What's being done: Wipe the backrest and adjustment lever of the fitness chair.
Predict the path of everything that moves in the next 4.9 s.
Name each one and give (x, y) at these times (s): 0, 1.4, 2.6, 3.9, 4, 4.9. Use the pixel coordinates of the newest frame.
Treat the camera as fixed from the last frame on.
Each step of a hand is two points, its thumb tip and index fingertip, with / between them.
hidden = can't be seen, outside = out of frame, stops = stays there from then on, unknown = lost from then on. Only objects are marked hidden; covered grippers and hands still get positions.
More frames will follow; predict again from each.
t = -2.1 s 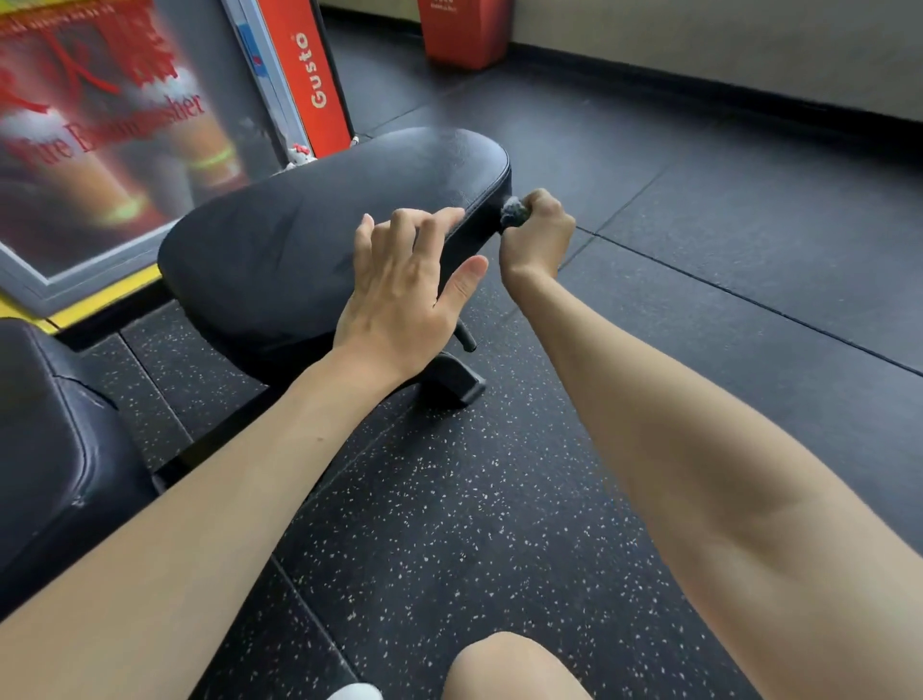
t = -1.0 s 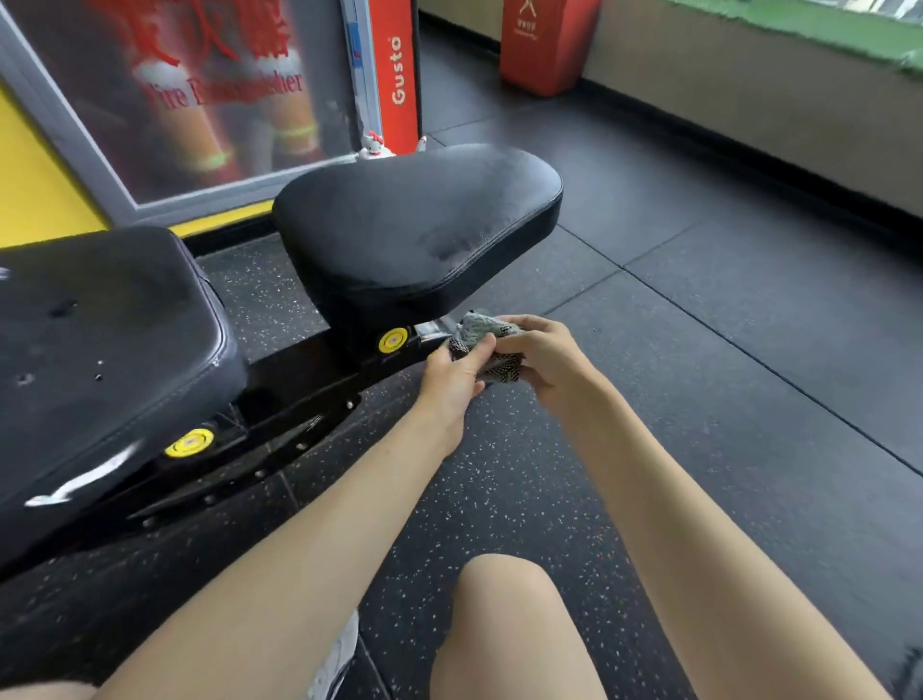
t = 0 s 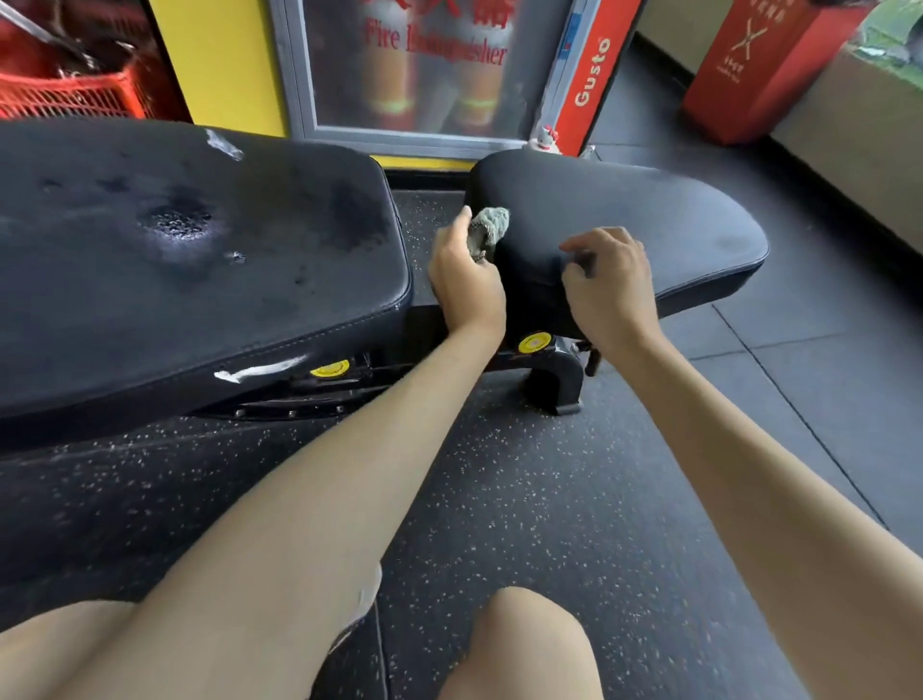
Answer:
green mesh cleaning cloth: (487, 231) (464, 182) (518, 158) (620, 171) (567, 174) (476, 172)
left hand: (461, 271)/(459, 215) (439, 196)/(452, 184) (487, 161)/(526, 159) (589, 167)/(626, 177) (541, 167)/(578, 178) (453, 177)/(487, 170)
right hand: (582, 264)/(561, 240) (505, 196)/(549, 169) (535, 140)/(555, 148) (654, 169)/(638, 176) (653, 171)/(635, 177) (596, 161)/(581, 172)

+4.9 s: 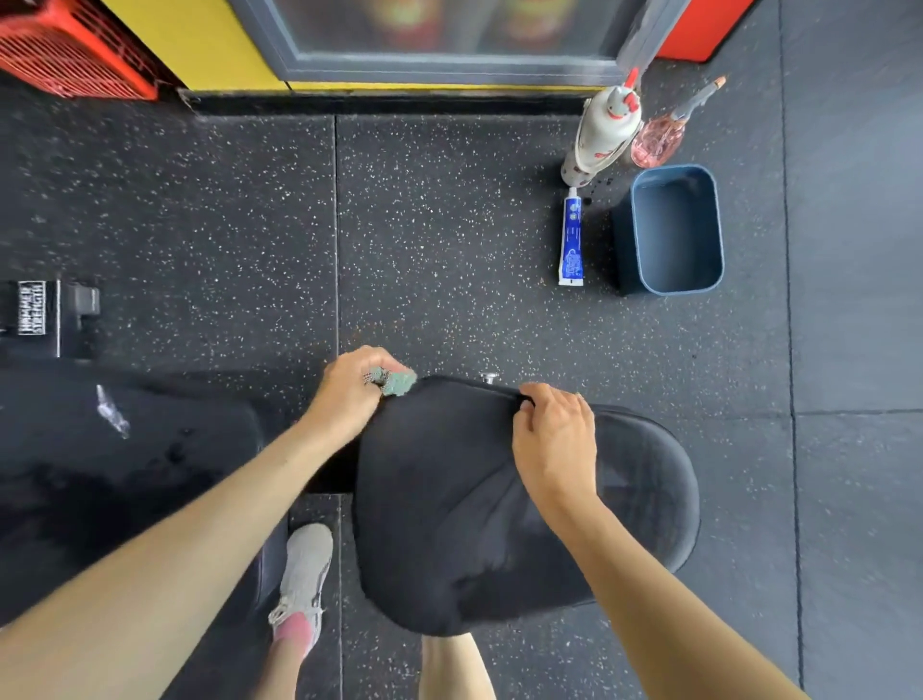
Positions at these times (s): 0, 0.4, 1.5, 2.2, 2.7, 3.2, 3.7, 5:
green mesh cleaning cloth: (392, 380) (437, 383) (450, 610) (403, 512) (309, 566) (304, 559) (334, 577) (288, 556)
left hand: (359, 396)/(405, 378) (408, 413)/(424, 367) (423, 585)/(439, 603) (362, 516)/(402, 499) (299, 567)/(321, 550) (256, 659)/(312, 486) (321, 551)/(343, 510) (265, 504)/(292, 514)
right hand: (535, 406)/(525, 392) (532, 451)/(531, 404) (564, 576)/(565, 504) (459, 656)/(499, 598) (326, 608)/(349, 533) (322, 546)/(342, 540) (355, 642)/(332, 559) (324, 585)/(324, 535)

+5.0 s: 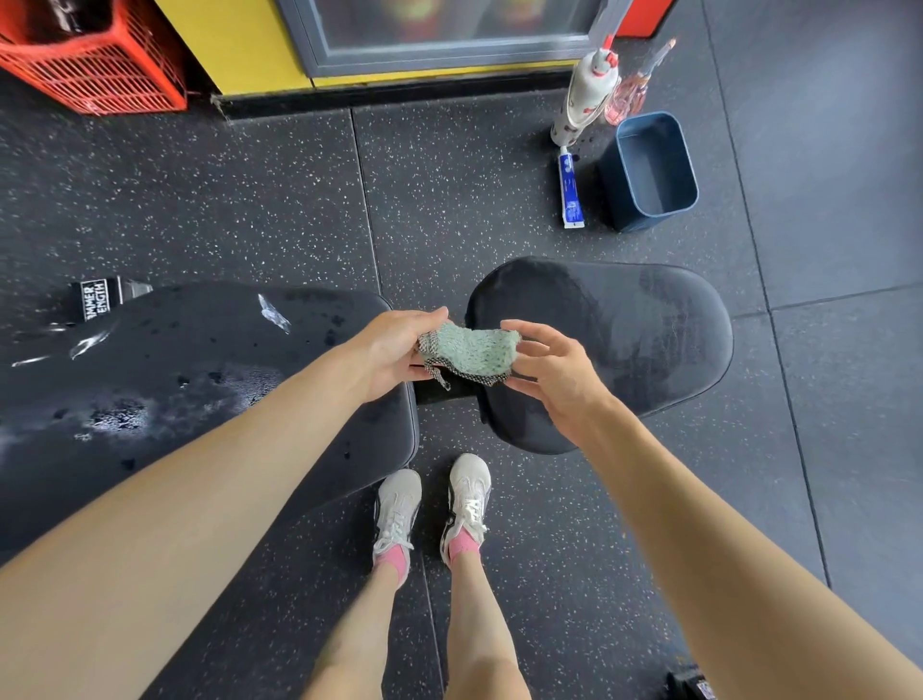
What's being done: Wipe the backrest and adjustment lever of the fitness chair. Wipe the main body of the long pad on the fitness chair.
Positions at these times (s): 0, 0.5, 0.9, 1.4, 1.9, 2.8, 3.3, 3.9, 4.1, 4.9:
green mesh cleaning cloth: (470, 352) (482, 348) (475, 340) (473, 333) (461, 327) (455, 331) (461, 329) (440, 328) (404, 340) (404, 367)
left hand: (451, 313)/(462, 330) (438, 289)/(479, 322) (464, 321)/(457, 321) (444, 344)/(462, 313) (437, 339)/(448, 301) (452, 329)/(426, 313) (440, 328)/(429, 308) (438, 355)/(437, 310) (377, 343)/(403, 314) (357, 366)/(391, 368)
right hand: (504, 362)/(496, 330) (524, 311)/(510, 331) (509, 330)/(518, 309) (497, 355)/(496, 309) (488, 330)/(499, 331) (476, 314)/(467, 309) (468, 327)/(484, 309) (465, 309)/(455, 307) (446, 334)/(432, 329) (413, 447)/(417, 431)

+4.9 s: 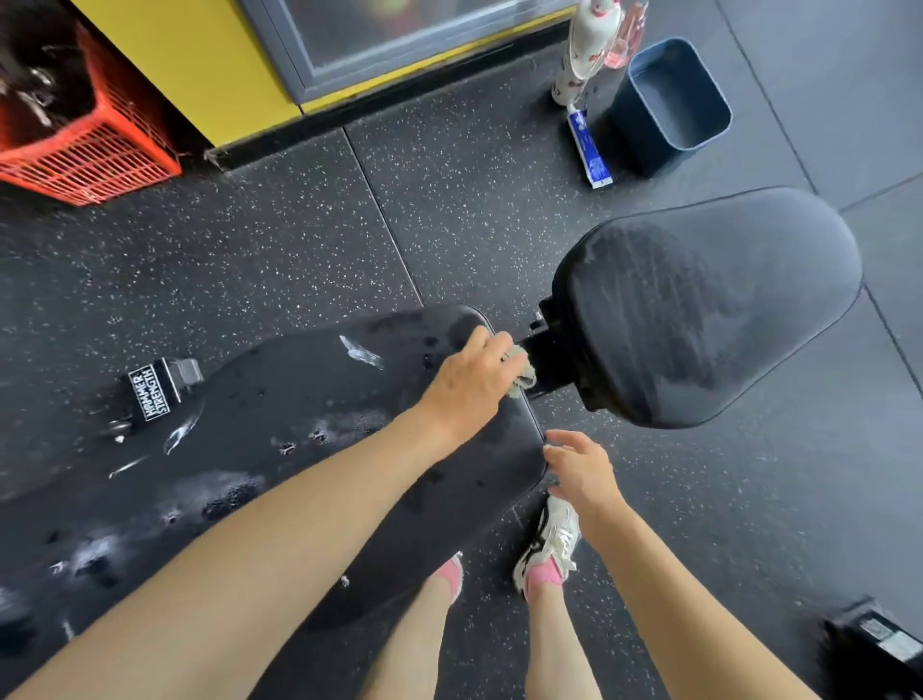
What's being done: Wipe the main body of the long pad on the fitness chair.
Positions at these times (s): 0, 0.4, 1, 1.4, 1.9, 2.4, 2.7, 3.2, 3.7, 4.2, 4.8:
green mesh cleaning cloth: (519, 371) (501, 365) (544, 431) (548, 464) (546, 434) (538, 452) (507, 401) (512, 432) (445, 340) (492, 361) (480, 311)
left hand: (468, 382)/(505, 376) (463, 348)/(502, 347) (507, 426)/(541, 424) (499, 472)/(535, 465) (517, 418)/(533, 427) (505, 462)/(533, 447) (472, 424)/(505, 401) (461, 436)/(496, 434) (409, 346)/(437, 324) (450, 373)/(483, 359) (453, 322)/(481, 304)
right hand: (546, 454)/(540, 435) (544, 456)/(538, 437) (548, 477)/(536, 479) (553, 484)/(531, 466) (567, 481)/(547, 459) (568, 480)/(545, 459) (563, 474)/(540, 463) (529, 449)/(523, 416) (516, 447)/(523, 405) (529, 439)/(525, 399) (538, 443)/(517, 422)

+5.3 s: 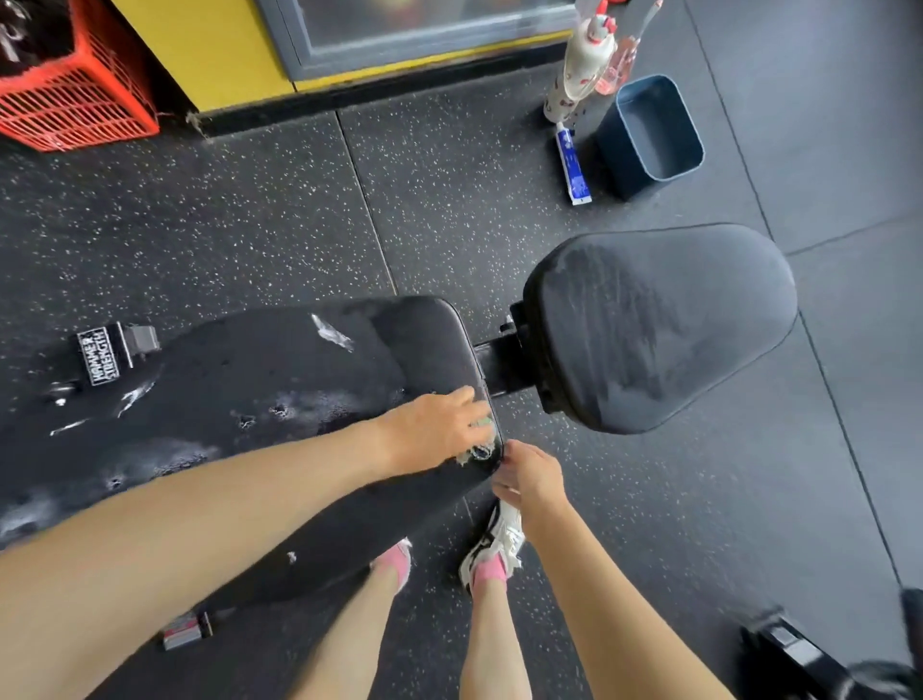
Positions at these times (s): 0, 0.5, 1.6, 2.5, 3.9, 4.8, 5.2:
green mesh cleaning cloth: (482, 442) (478, 442) (409, 398) (418, 425) (335, 328) (350, 371) (349, 375)
left hand: (426, 435)/(467, 436) (436, 433)/(471, 432) (369, 409)/(398, 396) (369, 418)/(398, 426) (296, 336)/(322, 311) (286, 366)/(328, 374) (290, 368)/(340, 375)
right hand: (506, 462)/(497, 458) (523, 472)/(494, 479) (474, 485)/(502, 449) (434, 424)/(492, 372) (431, 410)/(489, 356) (429, 409)/(484, 357) (447, 414)/(488, 373)

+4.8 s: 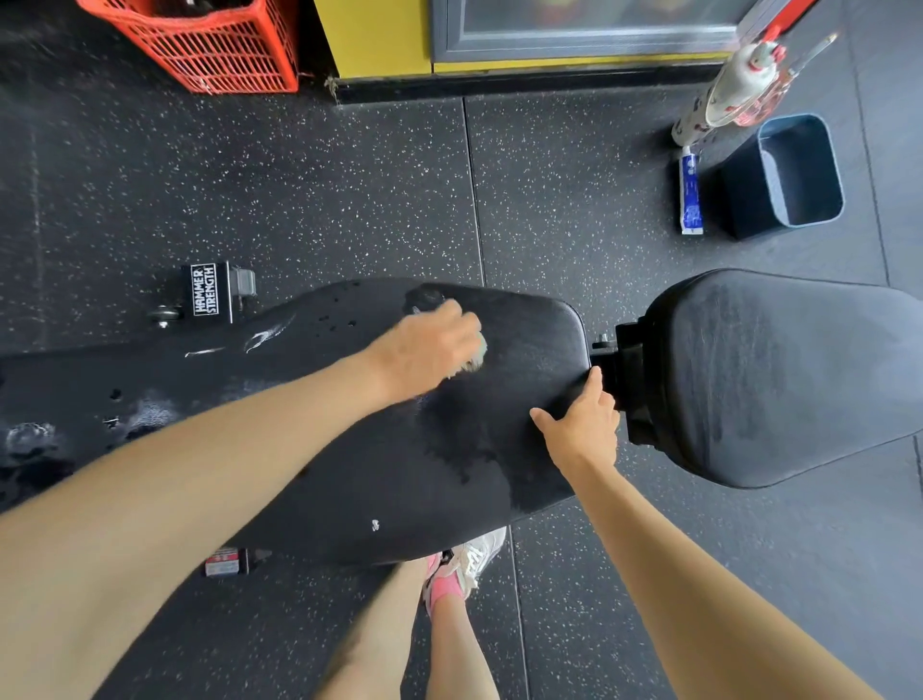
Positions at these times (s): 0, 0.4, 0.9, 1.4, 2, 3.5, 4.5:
green mesh cleaning cloth: (473, 354) (468, 357) (453, 365) (508, 476) (520, 479) (454, 496) (437, 425)
left hand: (416, 337)/(448, 353) (414, 340)/(458, 356) (413, 378)/(449, 369) (463, 472)/(496, 474) (473, 458)/(499, 475) (412, 490)/(444, 492) (396, 435)/(428, 426)
right hand: (534, 407)/(599, 366) (554, 415)/(601, 383) (566, 458)/(596, 407) (578, 490)/(603, 438) (590, 509)/(606, 441) (532, 506)/(534, 443) (461, 455)/(504, 394)

